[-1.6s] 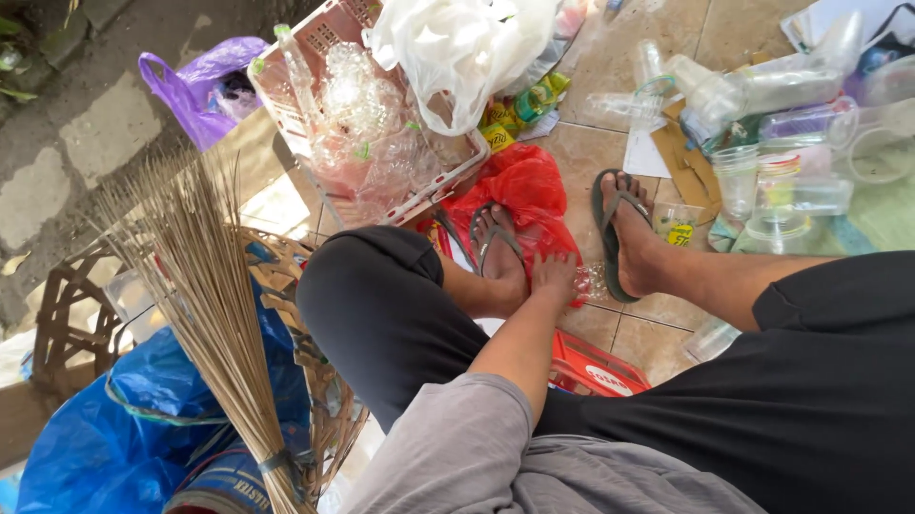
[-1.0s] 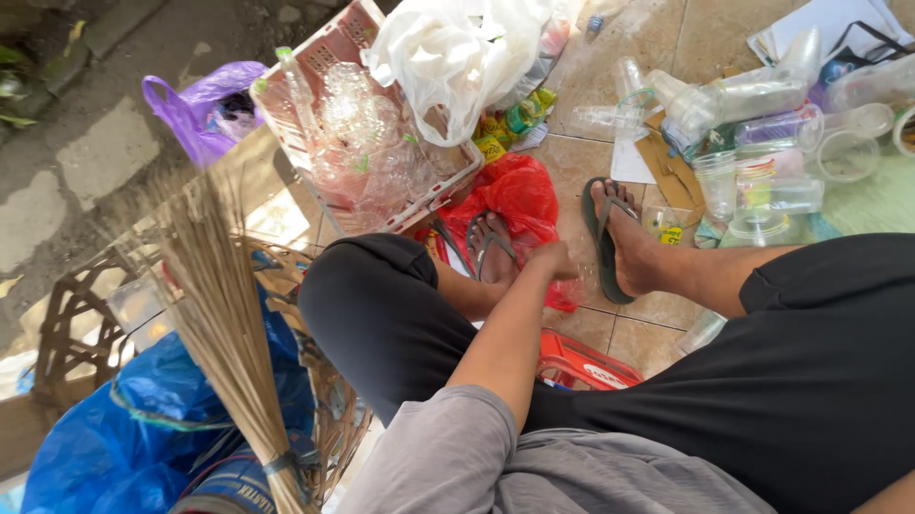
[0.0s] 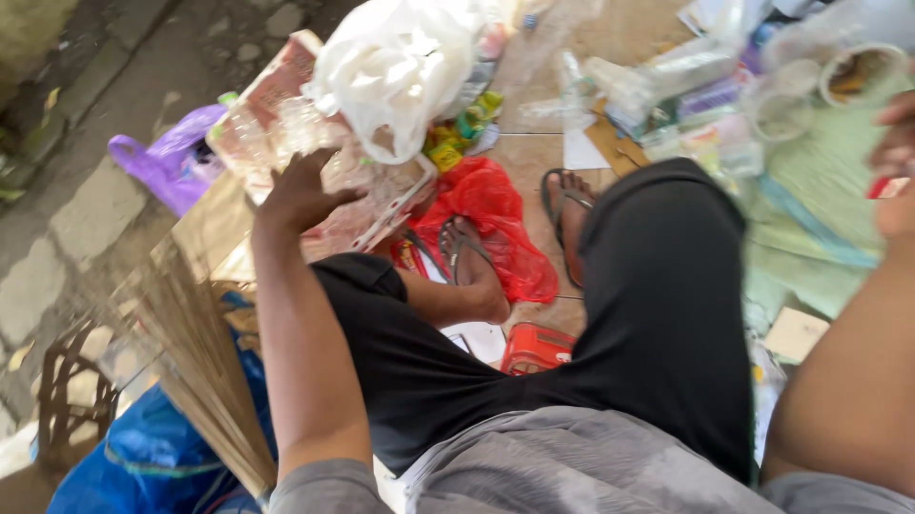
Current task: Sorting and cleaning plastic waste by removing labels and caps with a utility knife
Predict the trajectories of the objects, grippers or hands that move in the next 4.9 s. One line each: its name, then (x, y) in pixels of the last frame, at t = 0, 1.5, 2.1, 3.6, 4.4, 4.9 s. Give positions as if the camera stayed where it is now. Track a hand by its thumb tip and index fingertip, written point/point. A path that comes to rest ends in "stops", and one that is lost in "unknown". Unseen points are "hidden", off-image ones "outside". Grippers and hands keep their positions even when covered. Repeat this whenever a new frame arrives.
clear plastic cup with yellow logo: hidden (684, 106) (595, 127) (568, 152) (544, 236) (555, 228)
red utility knife: (886, 186) (822, 40) (757, 69) (665, 164) (672, 156) (675, 185)
left hand: (364, 199)/(336, 152) (494, 178)/(478, 86) (594, 152)/(563, 108) (561, 191)/(581, 102) (540, 271)/(585, 225) (528, 276)/(583, 210)
right hand: outside/(895, 103) (752, 71)/(755, 60) (671, 108)/(692, 82) (651, 185)/(648, 143) (694, 178)/(657, 135) (661, 202)/(649, 176)

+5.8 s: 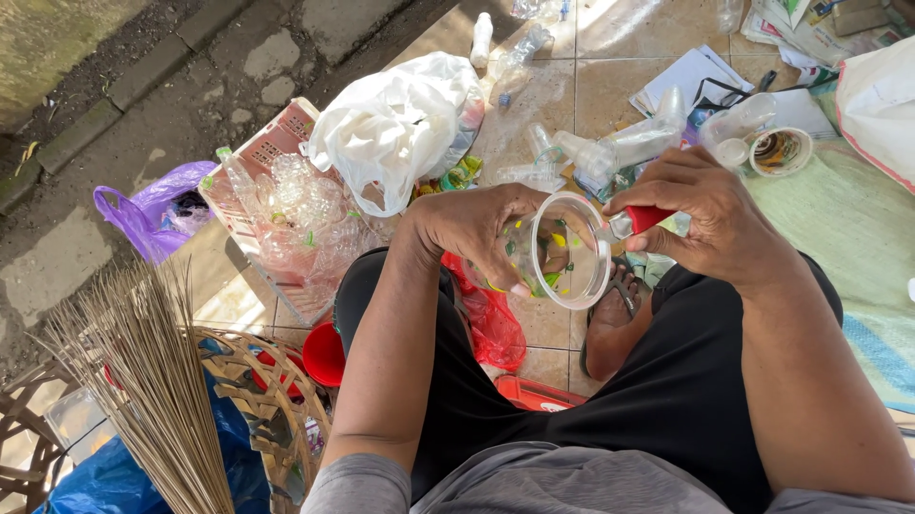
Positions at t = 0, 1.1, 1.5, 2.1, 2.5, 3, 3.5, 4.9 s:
clear plastic cup with yellow logo: (555, 250) (579, 163) (588, 181) (588, 185) (590, 184) (592, 183) (571, 160) (578, 193)
red utility knife: (639, 220) (617, 173) (628, 162) (625, 157) (618, 179) (651, 145) (670, 186) (658, 182)
left hand: (510, 294)/(575, 250) (572, 219)/(585, 124) (571, 230)/(593, 141) (572, 233)/(590, 145) (577, 232)/(597, 151) (575, 233)/(591, 142) (566, 194)/(567, 114) (578, 233)/(562, 147)
right hand: (624, 258)/(618, 210) (624, 189)/(628, 171) (642, 170)/(647, 164) (637, 162)/(639, 155) (626, 181)/(632, 178) (657, 151)/(667, 162) (658, 188)/(670, 178) (618, 195)/(646, 161)

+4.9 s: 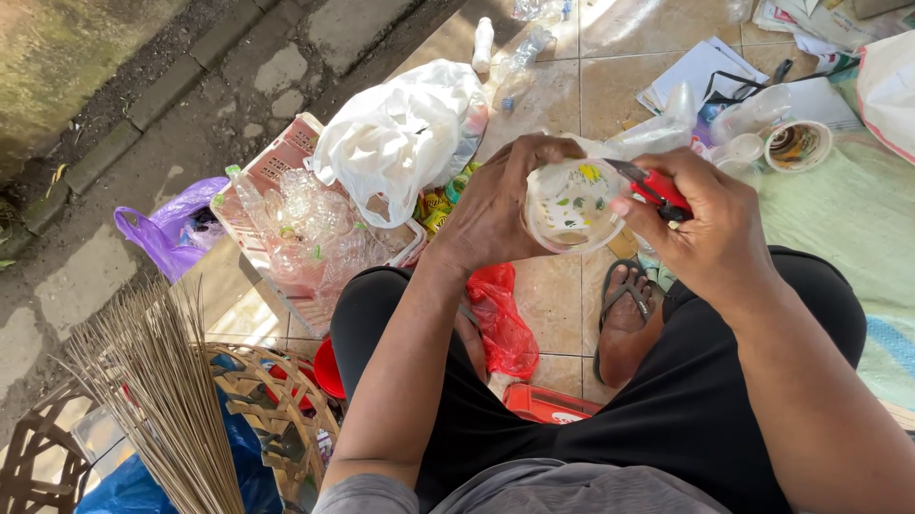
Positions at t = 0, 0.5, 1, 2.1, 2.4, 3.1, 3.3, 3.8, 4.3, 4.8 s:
clear plastic cup with yellow logo: (575, 204) (552, 177) (542, 168) (529, 155) (534, 166) (535, 182) (541, 202) (566, 217) (574, 200) (570, 232)
red utility knife: (655, 191) (600, 228) (595, 215) (568, 235) (597, 218) (616, 224) (638, 183) (670, 194) (628, 191) (665, 208)
left hand: (576, 243)/(555, 159) (573, 181)/(541, 136) (569, 168)/(523, 125) (551, 153)/(494, 111) (560, 176)/(504, 119) (560, 227)/(520, 135) (551, 259)/(548, 161) (550, 271)/(560, 177) (605, 221)/(564, 145) (556, 289)/(581, 180)
right hand: (615, 206)/(641, 171) (601, 243)/(619, 226) (590, 233)/(604, 232) (565, 249)/(576, 234) (594, 229)/(602, 213) (611, 231)/(610, 219) (638, 194)/(648, 187) (649, 205)/(667, 167) (603, 210)/(634, 177) (668, 206)/(673, 191)

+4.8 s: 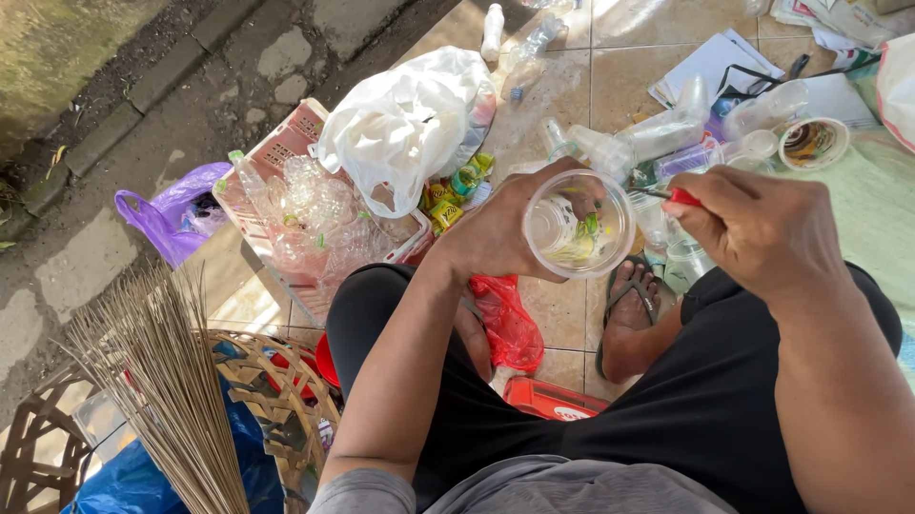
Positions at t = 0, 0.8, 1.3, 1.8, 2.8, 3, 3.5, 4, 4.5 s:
clear plastic cup with yellow logo: (578, 223) (557, 222) (551, 211) (548, 204) (545, 196) (548, 206) (556, 241) (558, 254) (556, 259)
red utility knife: (676, 198) (650, 230) (643, 230) (658, 226) (626, 240) (636, 214) (644, 237) (648, 255) (635, 267)
left hand: (562, 282)/(590, 169) (552, 267)/(567, 194) (546, 260)/(562, 175) (535, 258)/(556, 167) (546, 240)/(545, 162) (536, 249)/(552, 168) (530, 298)/(576, 213) (530, 313)/(568, 245) (526, 315)/(560, 258)
right hand: (680, 197)/(685, 182) (654, 222)/(656, 218) (641, 226)/(647, 213) (659, 219)/(650, 211) (636, 255)/(615, 233) (652, 224)/(638, 200) (642, 240)/(635, 224) (654, 261)/(641, 240) (633, 272)/(625, 250)

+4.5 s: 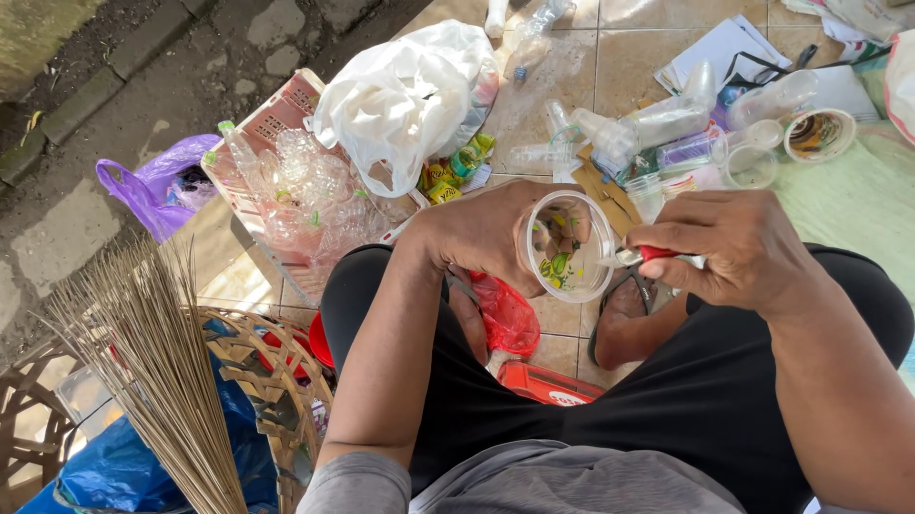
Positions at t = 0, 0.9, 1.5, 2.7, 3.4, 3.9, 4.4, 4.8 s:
clear plastic cup with yellow logo: (568, 246) (564, 248) (563, 240) (577, 181) (573, 141) (635, 152) (601, 163) (594, 165)
red utility knife: (648, 256) (642, 246) (636, 226) (685, 212) (602, 224) (715, 162) (713, 176) (697, 195)
left hand: (534, 302)/(572, 244) (532, 303)/(570, 242) (530, 298)/(566, 237) (600, 207)/(600, 128) (606, 144)/(537, 95) (637, 204)/(603, 107) (615, 217)/(601, 116) (618, 226)/(605, 134)
right hand: (645, 261)/(638, 238) (651, 244)/(641, 233) (645, 230)/(639, 223) (670, 215)/(698, 186) (612, 246)/(624, 218) (665, 188)/(701, 150) (696, 175)/(695, 164) (673, 192)/(684, 184)

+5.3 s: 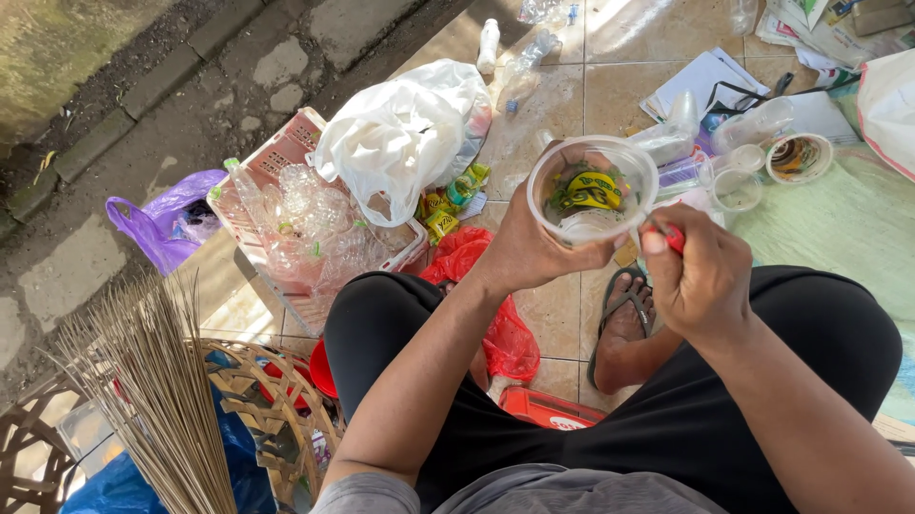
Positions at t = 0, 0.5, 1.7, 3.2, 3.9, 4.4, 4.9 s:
clear plastic cup with yellow logo: (592, 193) (591, 200) (570, 187) (600, 214) (611, 213) (588, 181) (593, 212)
red utility knife: (671, 236) (698, 198) (642, 251) (700, 210) (676, 217) (704, 230) (701, 194)
left hand: (616, 251)/(605, 166) (605, 260)/(605, 176) (592, 234)/(548, 139) (596, 235)/(594, 167) (594, 226)/(597, 164) (591, 211)/(562, 144) (606, 214)/(580, 164)
right hand: (650, 229)/(657, 218) (674, 207)/(676, 216) (631, 254)/(628, 245) (652, 230)/(663, 227) (656, 222)/(672, 217) (672, 252)/(665, 241) (693, 202)/(695, 202)

